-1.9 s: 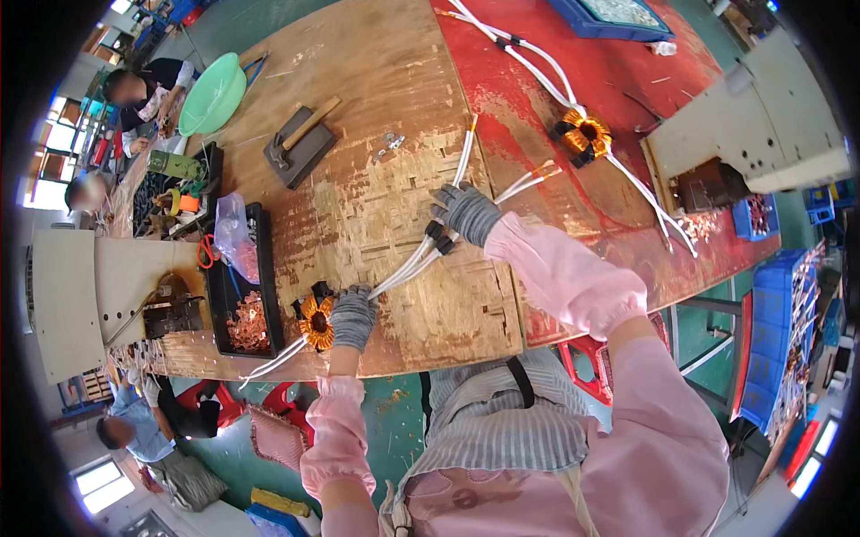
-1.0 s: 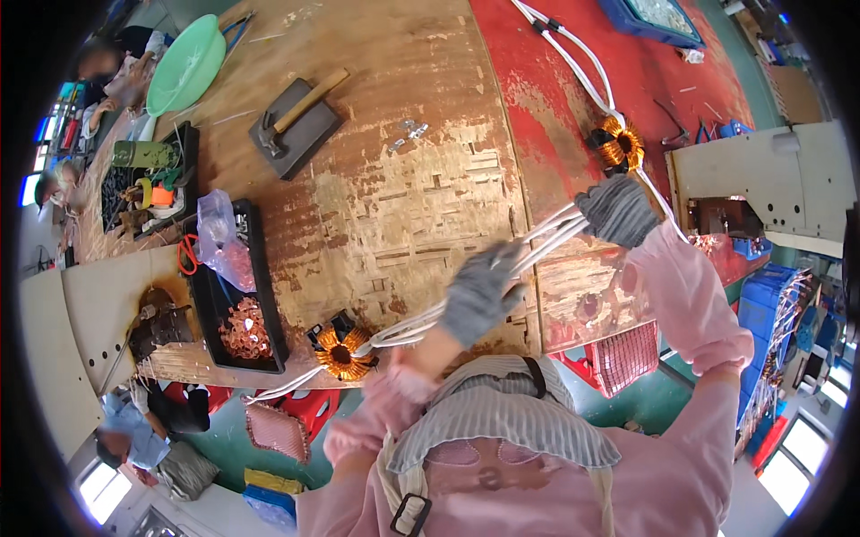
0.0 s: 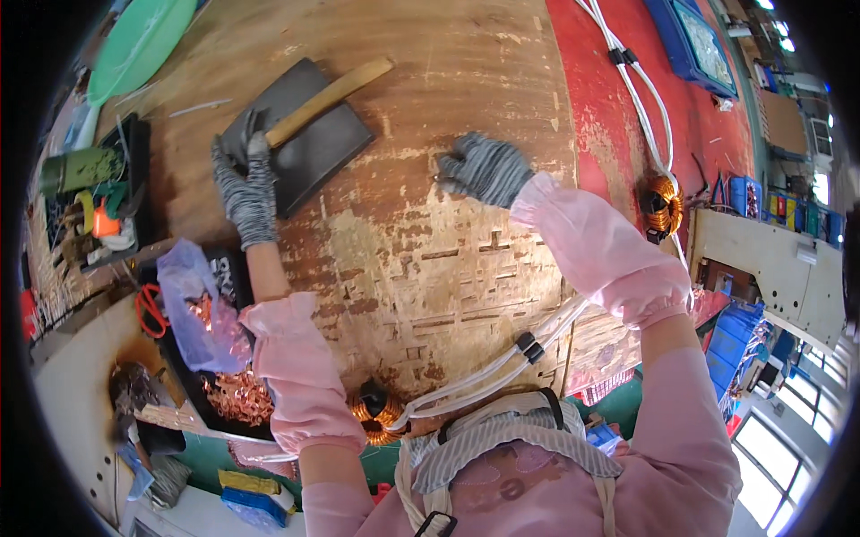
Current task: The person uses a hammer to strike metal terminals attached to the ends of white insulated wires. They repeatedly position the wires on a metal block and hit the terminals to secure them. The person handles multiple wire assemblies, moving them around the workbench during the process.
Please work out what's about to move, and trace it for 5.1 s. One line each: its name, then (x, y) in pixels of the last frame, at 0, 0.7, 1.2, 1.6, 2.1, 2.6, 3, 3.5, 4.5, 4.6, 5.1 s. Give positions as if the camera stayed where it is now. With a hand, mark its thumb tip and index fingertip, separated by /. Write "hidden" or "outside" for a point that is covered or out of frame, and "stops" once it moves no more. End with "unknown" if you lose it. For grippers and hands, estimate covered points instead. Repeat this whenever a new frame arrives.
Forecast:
copper coil with white wires: (375, 415) (375, 415) (375, 415) (375, 415) (375, 415) (375, 415) (375, 415) (368, 411) (512, 436) (506, 433) (512, 439)
claw hammer with wooden handle: (306, 111) (370, 102) (562, 124) (622, 175) (634, 223) stops
dark square metal block: (298, 138) (344, 128) (529, 121) (591, 166) (618, 198) stops
small pile of silver terminals: (445, 175) hidden hidden hidden hidden hidden (471, 168) (494, 184) stops
left hand: (259, 139)/(222, 139) (308, 116)/(297, 94) (529, 112)/(511, 76) (597, 159)/(592, 125) (596, 235)/(607, 189) (419, 204)/(395, 180) (446, 315)/(441, 301) (526, 351)/(524, 328) (634, 328)/(632, 314) (630, 336)/(627, 323) (633, 346)/(629, 337)
right hand: (451, 188)/(441, 168) (441, 216)/(433, 209) (432, 239)/(427, 232) (425, 239)/(417, 230) (413, 240)/(402, 230) (416, 212)/(407, 197) (468, 161)/(472, 151) (663, 267)/(650, 263) (667, 320)/(657, 307) (655, 334)/(649, 313) (645, 333)/(638, 333)

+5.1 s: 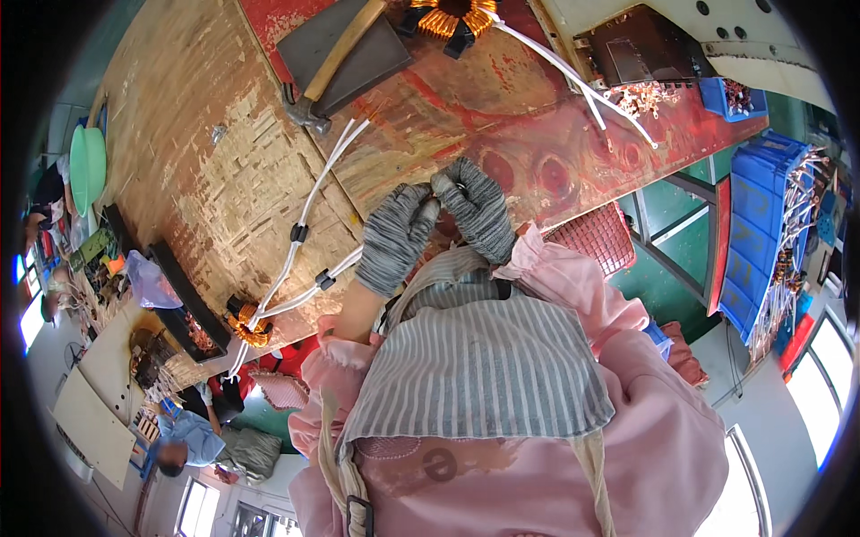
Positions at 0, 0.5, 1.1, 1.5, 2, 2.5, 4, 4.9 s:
silver ring terminal: hidden hidden hidden hidden (469, 188) (459, 193) (459, 204) (422, 141)
left hand: (434, 206)/(431, 195) (436, 208)/(438, 197) (455, 218)/(453, 205) (448, 204)/(448, 193) (437, 199)/(438, 189) (443, 201)/(441, 190) (451, 217)/(452, 202) (374, 202)/(372, 186)
right hand: (440, 183)/(440, 185) (475, 212)/(461, 180) (474, 213)/(457, 207) (493, 186)/(492, 171) (483, 184)/(469, 182) (477, 189)/(464, 185) (469, 197)/(475, 213) (424, 134)/(427, 144)

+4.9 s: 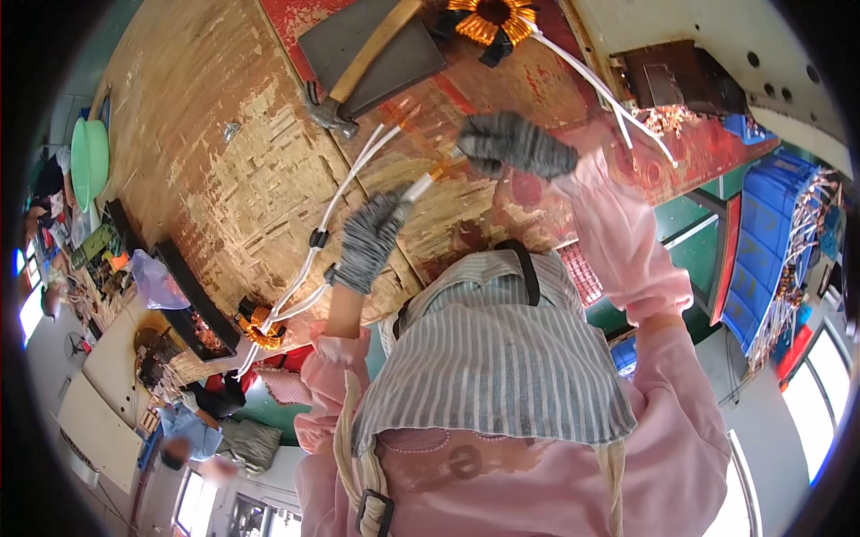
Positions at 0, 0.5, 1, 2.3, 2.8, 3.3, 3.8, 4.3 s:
copper coil with white wires: (262, 328) (245, 308) (235, 290) (244, 272) (242, 267) (243, 270) (245, 276) (243, 269)
claw hammer with wooden handle: (359, 67) (359, 67) (358, 80) (391, 55) (379, 51) (376, 52) (369, 46) (369, 45)
silver ring terminal: (456, 153) (366, 81) (346, 67) (346, 83) stops
left hand: (400, 211)/(398, 195) (329, 146)/(325, 133) (313, 140)/(308, 123) (334, 149)/(328, 130) (333, 149)/(331, 126) (334, 150)/(327, 126) (334, 148)/(329, 126) (325, 133)/(321, 119)
right hand: (459, 147)/(460, 156) (373, 65)/(375, 61) (382, 44)/(362, 41) (455, 76)/(438, 49) (442, 70)/(422, 43) (442, 69)/(423, 44) (434, 61)/(410, 38) (431, 60)/(409, 35)

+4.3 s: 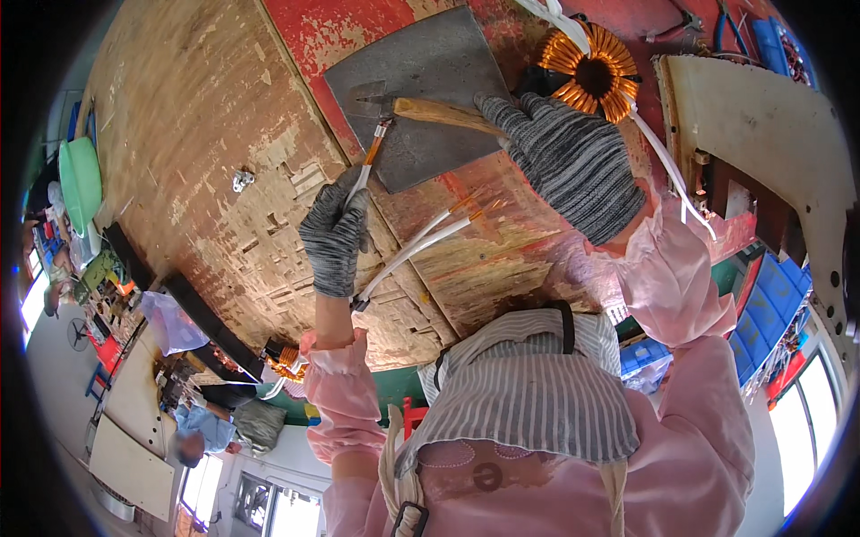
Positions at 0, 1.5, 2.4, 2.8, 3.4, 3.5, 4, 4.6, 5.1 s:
copper coil with white wires: (289, 362) (287, 383) (288, 389) (289, 388) (287, 391) (290, 392) (289, 391) (288, 398) (277, 394)
claw hammer with wooden handle: (435, 113) (444, 135) (453, 142) (445, 127) (447, 136) (428, 126) (443, 140) (593, 220) (590, 240)
silver ring terminal: (383, 128) (388, 121) (386, 127) (389, 118) (392, 125) (384, 117) (391, 119) (355, 111) (355, 111)
left hand: (364, 195)/(356, 173) (360, 176)/(361, 161) (361, 174)/(361, 157) (358, 175)/(360, 161) (362, 167)/(361, 153) (358, 170)/(358, 156) (368, 158)/(368, 144) (393, 221)/(376, 195) (484, 245)/(473, 223)
right hand: (512, 139)/(487, 99) (501, 174)/(492, 124) (498, 162)/(490, 127) (492, 168)/(480, 125) (492, 155)/(477, 114) (491, 160)/(474, 109) (505, 159)/(485, 129) (592, 256)/(592, 250) (398, 219)/(387, 197)

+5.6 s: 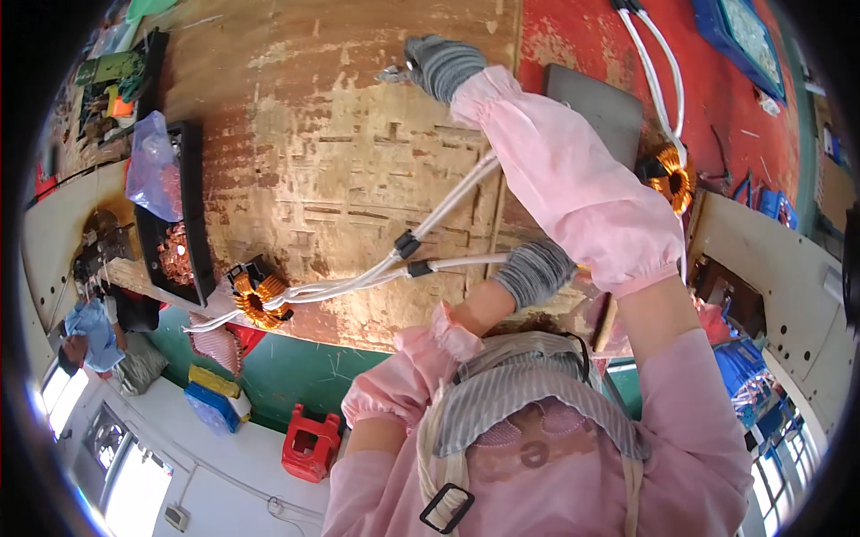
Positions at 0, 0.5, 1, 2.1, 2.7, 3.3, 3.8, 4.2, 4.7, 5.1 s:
copper coil with white wires: (263, 299) (325, 335) (367, 346) (358, 334) (360, 332) (350, 316) (347, 306) (354, 297) (357, 286) (330, 290)
claw hammer with wooden handle: (603, 320) (603, 320) (603, 320) (603, 320) (603, 320) (603, 320) (603, 320) (603, 320) (603, 320) (606, 302)
silver ring terminal: (410, 66) (641, 263) (593, 286) (586, 286) (574, 283) (573, 188) (567, 163) (568, 165) (564, 166) (545, 165)
left hand: (567, 270)/(560, 265) (569, 267)/(570, 253) (570, 279)/(568, 272) (568, 287)/(568, 274) (548, 284)/(557, 260) (507, 205)/(508, 187) (497, 178)/(495, 161) (503, 183)/(506, 166) (493, 187)/(504, 170) (494, 190)/(507, 173)
right hand: (407, 68)/(411, 55) (643, 272)/(643, 253) (600, 296)/(591, 281) (597, 292)/(596, 280) (587, 289)/(580, 276) (584, 188)/(575, 180) (571, 170)/(568, 155) (569, 170)/(573, 164) (572, 168)/(573, 166) (616, 237)/(621, 224)

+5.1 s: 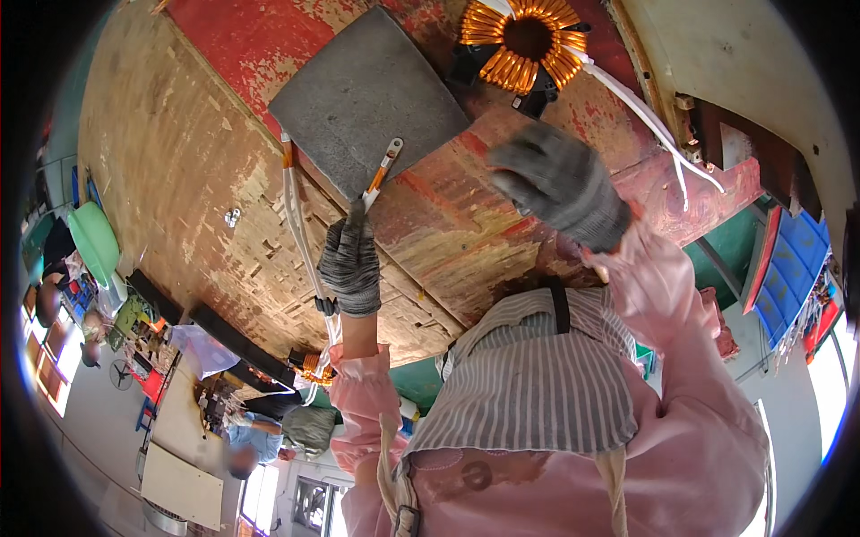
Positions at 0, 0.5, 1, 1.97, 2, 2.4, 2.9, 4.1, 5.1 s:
copper coil with white wires: (316, 369) (316, 381) (319, 394) (317, 383) (316, 382) (319, 386) (321, 389) (321, 390) (322, 399)
claw hammer with wooden handle: (555, 205) (570, 205) (433, 233) (417, 210) (428, 189) (422, 196) (377, 257) (377, 236) (545, 193)
silver ring terminal: (394, 149) (390, 138) (386, 136) (385, 131) (387, 127) (388, 127) (373, 140) (370, 139) (369, 148)
right hand: (506, 179)/(501, 158) (571, 244)/(582, 217) (466, 267)/(464, 218) (436, 244)/(449, 219) (443, 224)/(458, 207) (436, 228)/(451, 212) (419, 256)/(437, 238) (420, 243)/(440, 226) (548, 218)/(543, 203)

